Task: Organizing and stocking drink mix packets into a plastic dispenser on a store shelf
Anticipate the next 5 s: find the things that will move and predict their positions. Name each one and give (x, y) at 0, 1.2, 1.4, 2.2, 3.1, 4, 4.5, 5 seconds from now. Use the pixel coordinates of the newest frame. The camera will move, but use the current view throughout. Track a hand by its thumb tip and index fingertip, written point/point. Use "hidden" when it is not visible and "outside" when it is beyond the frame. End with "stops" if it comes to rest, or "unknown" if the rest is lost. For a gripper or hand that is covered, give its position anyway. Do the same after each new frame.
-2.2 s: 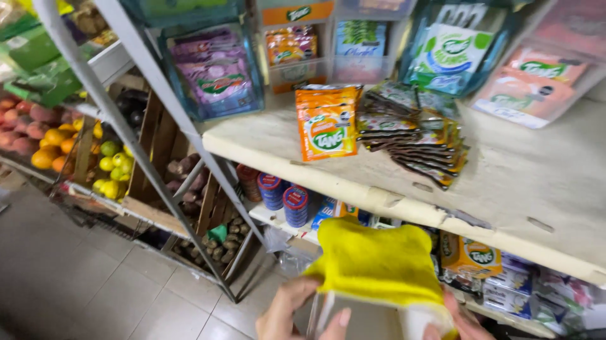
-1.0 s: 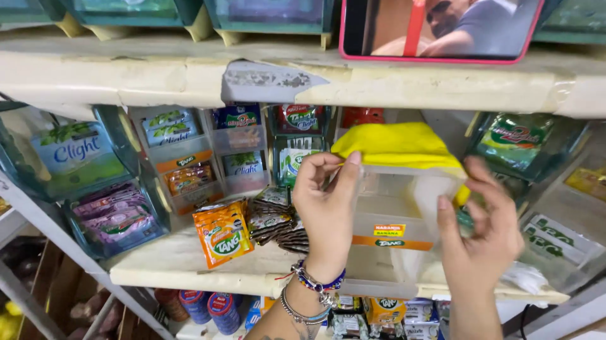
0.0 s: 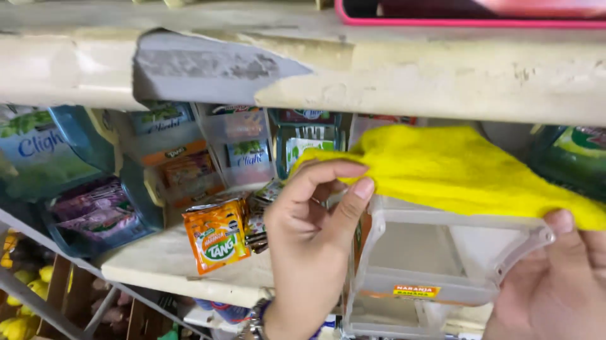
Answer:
yellow cleaning cloth: (445, 172) (423, 165) (416, 163) (434, 165) (441, 161) (432, 163) (427, 160) (419, 158)
clear plastic two-tier Tang dispenser: (431, 279) (428, 268) (430, 267) (427, 266) (423, 260) (421, 263) (416, 260) (416, 262)
left hand: (369, 183)/(363, 173) (348, 203)/(320, 179) (364, 205)/(311, 165) (371, 206)/(352, 226) (332, 185)/(346, 188) (374, 201)/(363, 191) (338, 181)/(341, 181) (338, 188)/(348, 178)
right hand: (560, 216)/(570, 203) (550, 208)/(561, 199) (557, 211)/(570, 206) (548, 210)/(538, 241) (540, 209)/(557, 221) (559, 203)/(565, 199) (553, 200)/(570, 216) (567, 203)/(544, 231)

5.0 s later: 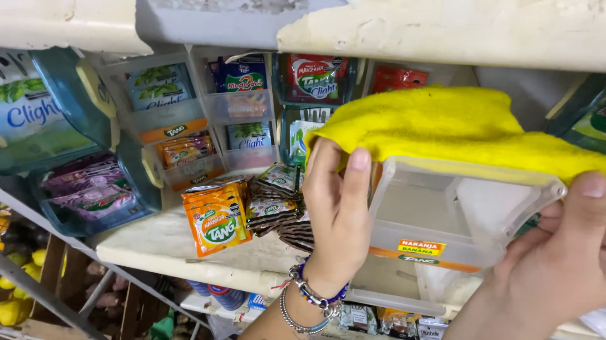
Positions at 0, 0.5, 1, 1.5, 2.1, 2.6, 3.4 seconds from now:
yellow cleaning cloth: (440, 130) (444, 132) (449, 134) (456, 129) (459, 132) (454, 124) (472, 122)
clear plastic two-tier Tang dispenser: (434, 239) (436, 239) (445, 244) (435, 240) (443, 238) (430, 230) (438, 228)
left hand: (359, 154)/(366, 148) (361, 160)/(364, 161) (388, 170)/(362, 201) (342, 169)/(343, 193) (388, 174)/(357, 212) (347, 160)/(362, 157) (385, 160)/(408, 132)
right hand: (592, 181)/(565, 210) (591, 191)/(571, 199) (603, 183)/(594, 162) (576, 195)/(589, 184) (587, 200)/(583, 192) (574, 203)/(593, 183) (540, 244)/(565, 237)

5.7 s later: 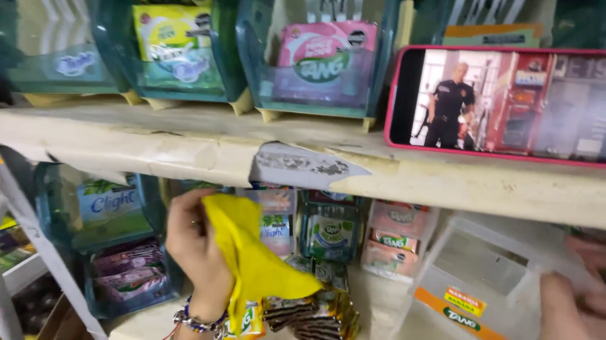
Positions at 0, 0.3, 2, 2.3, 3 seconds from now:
yellow cleaning cloth: (248, 255) (228, 289) hidden hidden hidden
clear plastic two-tier Tang dispenser: (483, 288) (484, 305) (447, 312) stops
yellow Tang packet: hidden hidden (320, 285) (320, 285) outside
left hand: (211, 217)/(217, 205) (204, 329)/(204, 314) outside (273, 313)/(287, 299) outside/(322, 330)

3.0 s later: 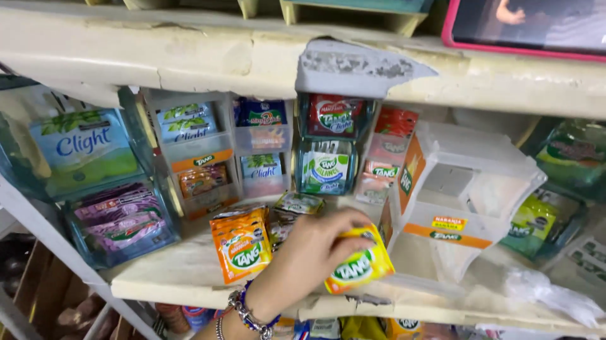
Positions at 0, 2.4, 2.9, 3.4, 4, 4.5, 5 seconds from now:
yellow Tang packet: (358, 261) (457, 178) (452, 174) (458, 184) (468, 202) (468, 202) hidden
yellow Tang packet: (299, 203) (299, 203) (299, 203) (299, 203) (312, 207) (338, 215) hidden
right hand: (429, 334)/(428, 316) (456, 191)/(444, 169) (446, 182)/(453, 196) (429, 180)/(423, 177) (472, 225)/(452, 178) (508, 247)/(488, 212) (434, 187)/(427, 200)

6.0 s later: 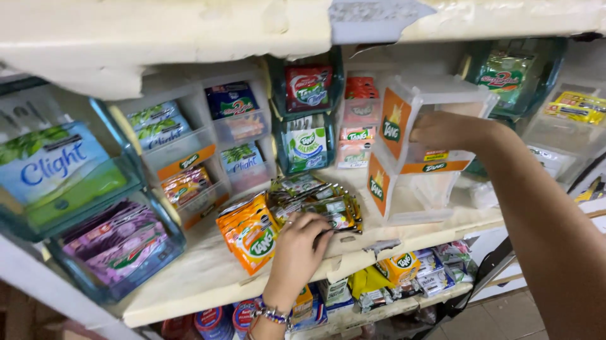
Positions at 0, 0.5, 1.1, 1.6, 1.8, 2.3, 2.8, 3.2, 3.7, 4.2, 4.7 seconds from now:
yellow Tang packet: hidden hidden (466, 143) (428, 222) (447, 222) (479, 111) (427, 127) (420, 126) (430, 122) hidden hidden
yellow Tang packet: hidden hidden (454, 140) (414, 223) (433, 225) (456, 120) (419, 134) (412, 133) (420, 129) (435, 119) (435, 119)
yellow Tang packet: (331, 213) (331, 213) (331, 213) (331, 213) (331, 213) (331, 213) (331, 213) (331, 213) (337, 207) (357, 209) (480, 156)
left hand: (331, 231)/(330, 230) (328, 234)/(327, 233) (331, 231)/(331, 214) (418, 231)/(401, 214) (446, 216)/(436, 210) (325, 220)/(322, 215) (315, 234)/(321, 229) (310, 239)/(317, 234) (330, 229)/(323, 213) (341, 201)/(339, 194) (321, 227)/(324, 224)
right hand: (407, 140)/(406, 144) (415, 128)/(425, 139) (443, 175)/(446, 160) (411, 266)/(412, 257) (438, 232)/(423, 242) (466, 145)/(461, 129) (425, 138)/(428, 139) (437, 152)/(434, 152) (421, 145)/(430, 136) (401, 179)/(390, 168) (515, 143)/(499, 153)

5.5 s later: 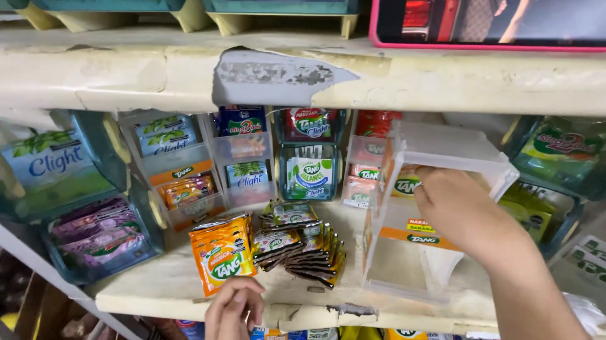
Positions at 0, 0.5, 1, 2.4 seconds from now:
yellow Tang packet: (293, 213) (293, 213) (292, 223) (416, 192)
left hand: (245, 295)/(263, 294) (276, 237)/(283, 221) (282, 223)/(283, 222) (219, 333)/outside
right hand: (422, 189)/(427, 204) (408, 186)/(419, 202) (423, 232)/(413, 204) (424, 202)/(431, 205)

